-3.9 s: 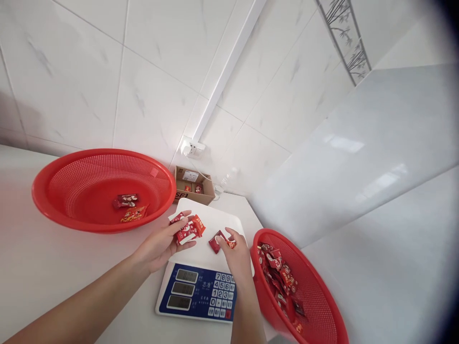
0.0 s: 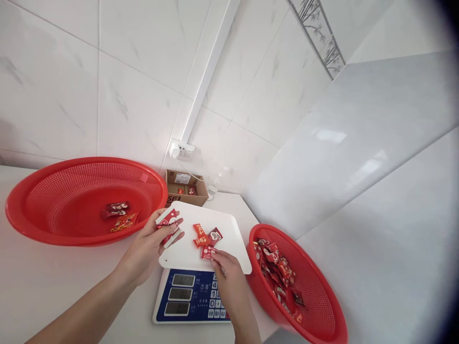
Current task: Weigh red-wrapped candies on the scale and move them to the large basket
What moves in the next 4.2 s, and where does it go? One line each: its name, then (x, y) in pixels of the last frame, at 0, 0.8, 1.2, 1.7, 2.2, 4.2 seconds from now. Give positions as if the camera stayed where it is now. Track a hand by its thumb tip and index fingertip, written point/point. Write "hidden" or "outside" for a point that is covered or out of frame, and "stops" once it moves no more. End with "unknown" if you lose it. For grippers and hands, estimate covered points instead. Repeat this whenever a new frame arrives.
red candy with white dots: (208, 252) (212, 246) (215, 242) stops
red candy with white ends: (169, 226) (193, 250) (192, 246) (191, 238) (193, 232) (194, 231)
left hand: (177, 223)/(174, 211) (199, 251)/(203, 242) (184, 229)/(182, 213) (184, 231)/(184, 218) (185, 232)/(186, 219) (191, 236)/(188, 221)
right hand: (219, 260)/(210, 252) (205, 248)/(205, 234) (199, 250)/(198, 242) (188, 249)/(177, 240) (190, 236)/(197, 222) (281, 304)/(275, 288)

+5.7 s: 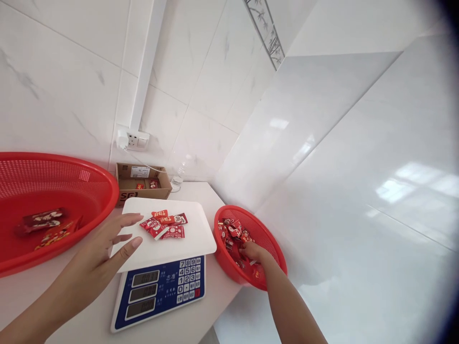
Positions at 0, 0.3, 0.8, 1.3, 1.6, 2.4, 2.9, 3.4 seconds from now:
crimson candy with gold lettering: hidden (238, 231) (164, 263) (166, 246) (162, 245) (159, 253) (157, 248) (157, 248)
dark red wrapped candy: hidden hidden (183, 297) (182, 273) (181, 274) (182, 280) (183, 284) (226, 280)
left hand: (139, 234)/(138, 218) (145, 243)/(147, 227) (161, 265)/(174, 256) (145, 248)/(154, 234) (151, 254)/(159, 236) (141, 243)/(152, 236) (128, 233)/(135, 225) (114, 230)/(119, 222)
right hand: (240, 242)/(242, 247) (239, 231)/(240, 241) (169, 264)/(162, 257) (178, 244)/(176, 246) (175, 245)/(177, 238) (171, 258)/(161, 252) (179, 253)/(174, 243) (228, 258)/(223, 252)

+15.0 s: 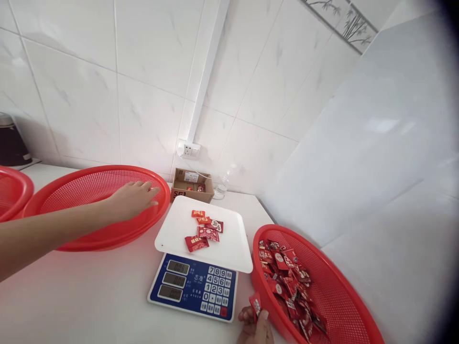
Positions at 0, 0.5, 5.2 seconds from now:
red candy with white ends: (177, 219) (145, 206) (145, 206)
small red wrapped candy: (255, 305) (253, 304) (237, 274)
right hand: (261, 312)/(249, 314) (262, 311)/(247, 314) (243, 279)/(234, 290)

